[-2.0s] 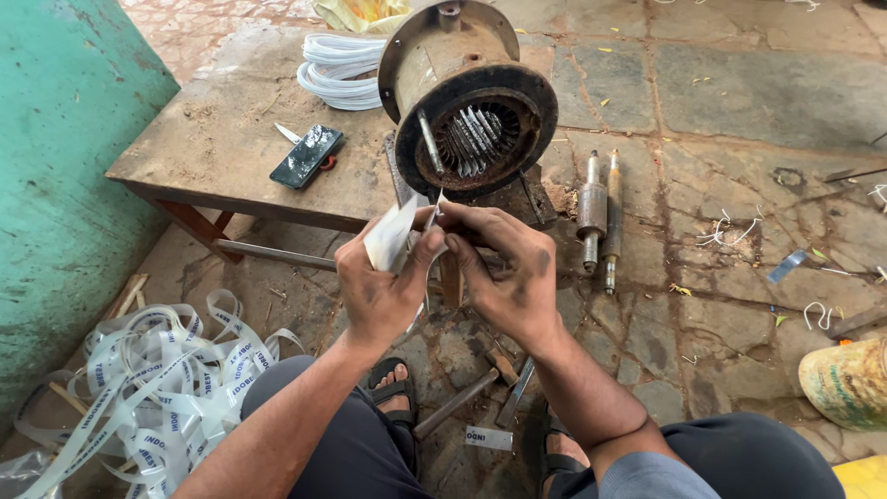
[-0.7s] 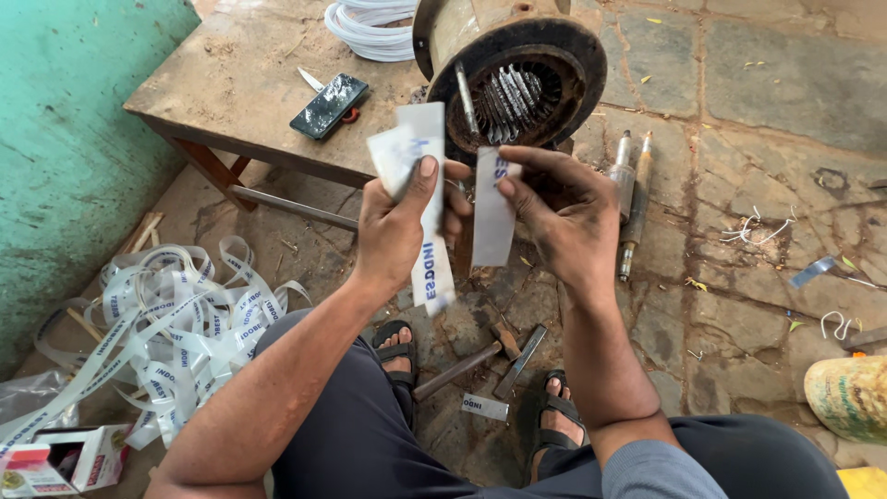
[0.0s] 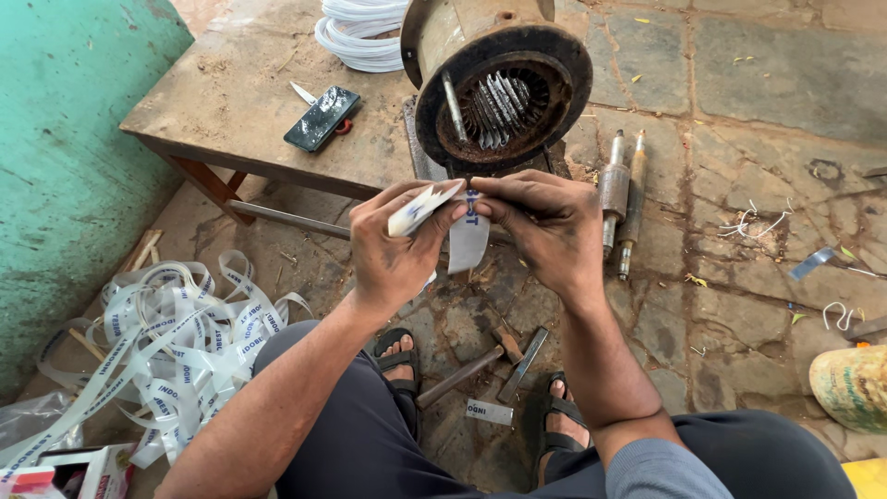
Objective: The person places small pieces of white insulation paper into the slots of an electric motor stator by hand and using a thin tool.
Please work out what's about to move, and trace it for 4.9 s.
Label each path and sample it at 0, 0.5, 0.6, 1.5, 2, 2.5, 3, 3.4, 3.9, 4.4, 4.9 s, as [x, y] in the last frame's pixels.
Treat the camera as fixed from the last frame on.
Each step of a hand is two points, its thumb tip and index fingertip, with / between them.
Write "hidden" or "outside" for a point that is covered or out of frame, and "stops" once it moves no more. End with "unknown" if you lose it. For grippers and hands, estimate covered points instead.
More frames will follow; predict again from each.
bundle of white insulation strips: [416, 213] [423, 216] [413, 208] [450, 223] [378, 161] [455, 215] [457, 216] [378, 181] [397, 203] [425, 208] [397, 199]
white insulation strip: [468, 236] [468, 241] [469, 224] [476, 253] [525, 218] [473, 235] [465, 236] [476, 184] [533, 221] [491, 239] [484, 204]
left hand: [464, 204]/[459, 182] [463, 203]/[459, 188] [463, 205]/[456, 178] [480, 231]/[451, 203] [416, 155]/[404, 149] [455, 222]/[461, 197] [451, 214]/[453, 200] [425, 171]/[430, 180] [444, 201]/[447, 193] [465, 218]/[459, 206] [453, 205]/[445, 174]
right hand: [479, 206]/[478, 175] [480, 201]/[476, 184] [481, 202]/[486, 166] [485, 213]/[483, 201] [551, 188]/[553, 188] [483, 217]/[482, 189] [459, 206]/[477, 184] [492, 216]/[499, 151] [580, 162]/[584, 157] [474, 223]/[499, 180] [464, 217]/[472, 185]

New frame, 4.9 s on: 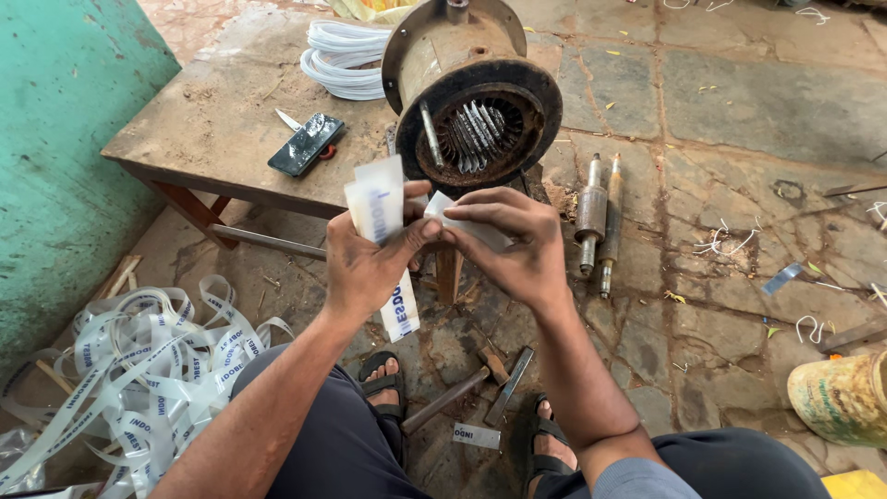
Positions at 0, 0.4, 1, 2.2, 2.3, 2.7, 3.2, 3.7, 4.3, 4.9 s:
bundle of white insulation strips: [380, 219] [389, 220] [335, 211] [341, 207] [336, 206] [336, 208] [336, 212] [337, 203] [324, 209] [334, 208]
white insulation strip: [464, 223] [446, 228] [477, 182] [450, 145] [453, 163] [453, 157] [450, 155] [446, 160] [457, 165] [453, 161]
left hand: [434, 225]/[426, 194] [437, 226]/[436, 217] [366, 198]/[387, 215] [376, 197]/[390, 213] [371, 197]/[386, 213] [372, 198]/[386, 216] [373, 200]/[386, 216] [374, 193]/[385, 212] [365, 201]/[373, 220] [371, 207]/[386, 220]
right hand: [446, 236]/[452, 205] [445, 246]/[447, 215] [477, 162]/[482, 153] [449, 155]/[451, 154] [442, 175]/[460, 175] [454, 173]/[456, 174] [444, 171]/[451, 174] [445, 182]/[453, 176] [458, 186]/[465, 179] [459, 180]/[470, 177]

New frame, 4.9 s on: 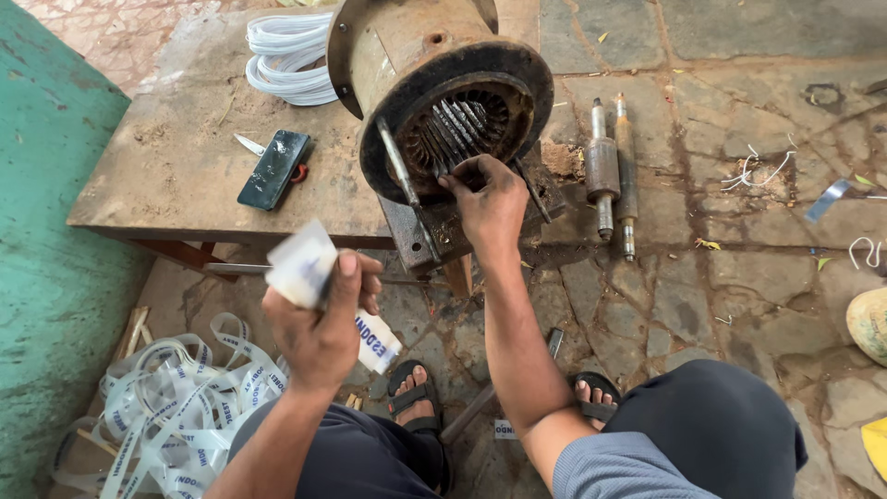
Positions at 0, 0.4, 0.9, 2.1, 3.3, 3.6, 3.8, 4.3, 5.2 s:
bundle of white insulation strips: [306, 272] [396, 294] [398, 283] [381, 276] [390, 277] [396, 269] stops
white insulation strip: [437, 161] [418, 165] [418, 165] hidden hidden hidden hidden hidden hidden
white insulation strip: hidden hidden [433, 269] [444, 298] [446, 302] [444, 297] [443, 297] [445, 314] [459, 286]
left hand: [348, 261]/[371, 265] [407, 253]/[435, 272] [416, 248]/[436, 264] [428, 265]/[422, 246] [427, 266]/[425, 249] [425, 261]/[418, 249] [423, 266]/[419, 250] [432, 279]/[421, 260] [438, 266]/[437, 246]
right hand: [448, 180]/[459, 173] [436, 232]/[441, 209] [440, 240]/[452, 191] [445, 260]/[438, 232] [440, 257]/[437, 236] [440, 255]/[437, 240] [441, 260]/[437, 246] [441, 265]/[435, 257] [473, 260]/[473, 253]

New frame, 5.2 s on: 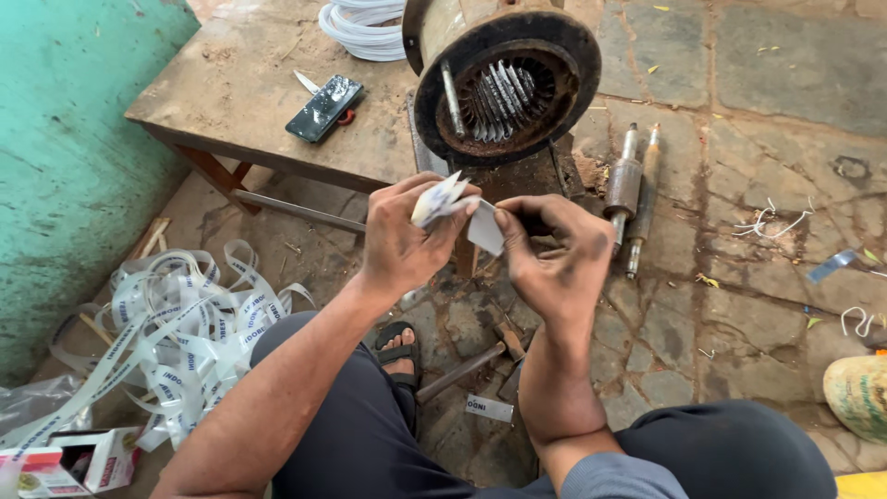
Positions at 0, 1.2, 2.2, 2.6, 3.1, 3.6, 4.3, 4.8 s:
bundle of white insulation strips: [438, 202] [456, 212] [424, 191] [425, 194] [414, 197] [409, 194] stops
white insulation strip: [485, 227] [467, 238] [530, 202] [481, 229] [466, 205] [496, 250] [495, 250] [489, 240]
left hand: [472, 203]/[474, 187] [444, 215]/[448, 194] [458, 197]/[451, 196] [459, 199]/[452, 182] [464, 213]/[460, 188] [457, 198]/[456, 189] [456, 196]/[453, 181] [454, 191]/[450, 172]
right hand: [503, 207]/[506, 200] [507, 169]/[498, 173] [578, 165]/[578, 151] [476, 207]/[490, 183] [477, 217]/[480, 196] [464, 224]/[468, 189] [467, 208]/[473, 188] [470, 207]/[475, 188]

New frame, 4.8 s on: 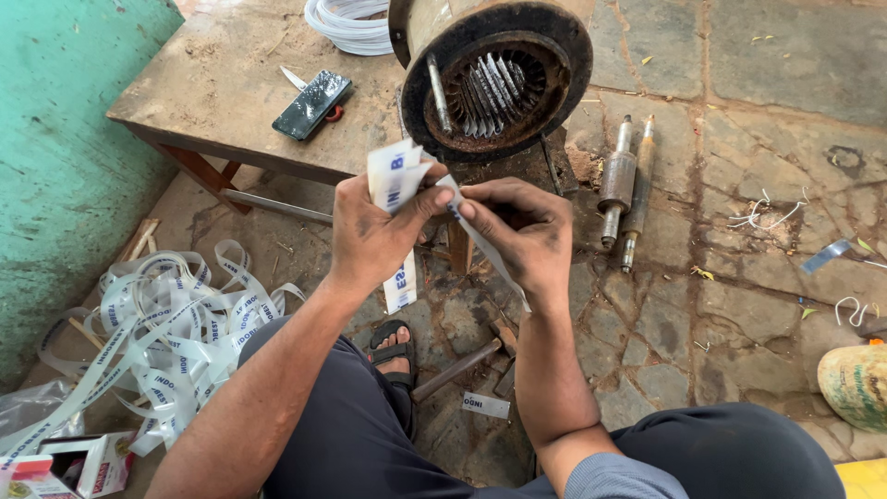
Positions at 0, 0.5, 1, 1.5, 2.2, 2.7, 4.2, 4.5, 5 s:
bundle of white insulation strips: [395, 191] [378, 187] [385, 188] [388, 185] [386, 188] [387, 185] [378, 186] stops
white insulation strip: [484, 243] [529, 168] [495, 119] [484, 96] [501, 121] [494, 117] stops
left hand: [448, 192]/[444, 172] [420, 172]/[427, 167] [423, 180]/[432, 176] [425, 180]/[433, 178] [423, 178]/[431, 174] [422, 177]/[427, 172] [416, 178]/[420, 173] stops
right hand: [465, 209]/[470, 189] [528, 145]/[537, 135] [495, 116]/[496, 102] [501, 135]/[497, 122] [513, 157]/[528, 177] [506, 137]/[511, 153] [517, 149]/[520, 159] [513, 153]/[521, 159] [506, 139]/[517, 154]

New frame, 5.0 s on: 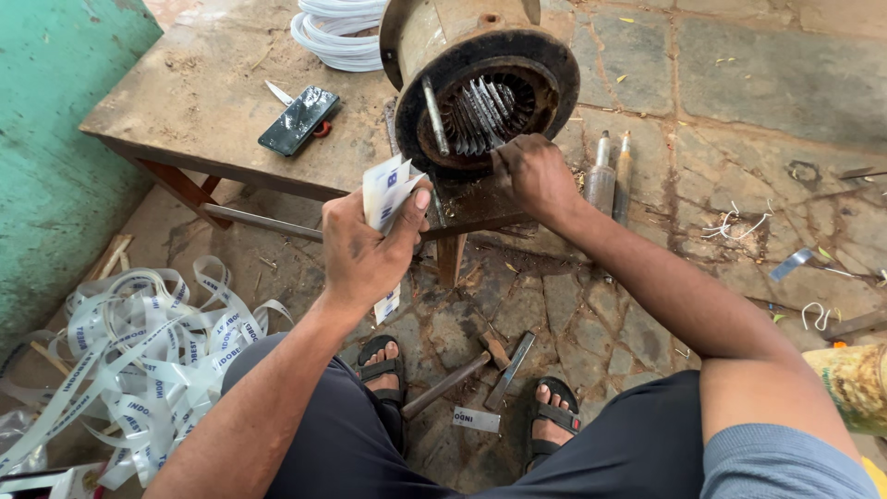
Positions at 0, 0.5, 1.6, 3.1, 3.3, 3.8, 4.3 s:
bundle of white insulation strips: [387, 201] [389, 199] [390, 207] [444, 249] [457, 254] [457, 201] [463, 221]
white insulation strip: hidden hidden hidden hidden [486, 242] [489, 244] [514, 255]
left hand: [425, 191]/[427, 185] [427, 191]/[427, 185] [431, 193]/[431, 188] [471, 217]/[481, 234] [483, 222]/[490, 250] [481, 187]/[485, 211] [488, 209]/[496, 217]
right hand: [500, 154]/[511, 168] [502, 148]/[501, 151] [500, 147]/[503, 142] [485, 201]/[475, 177] [507, 210]/[503, 190] [536, 202]/[537, 185] [521, 221]/[522, 192]

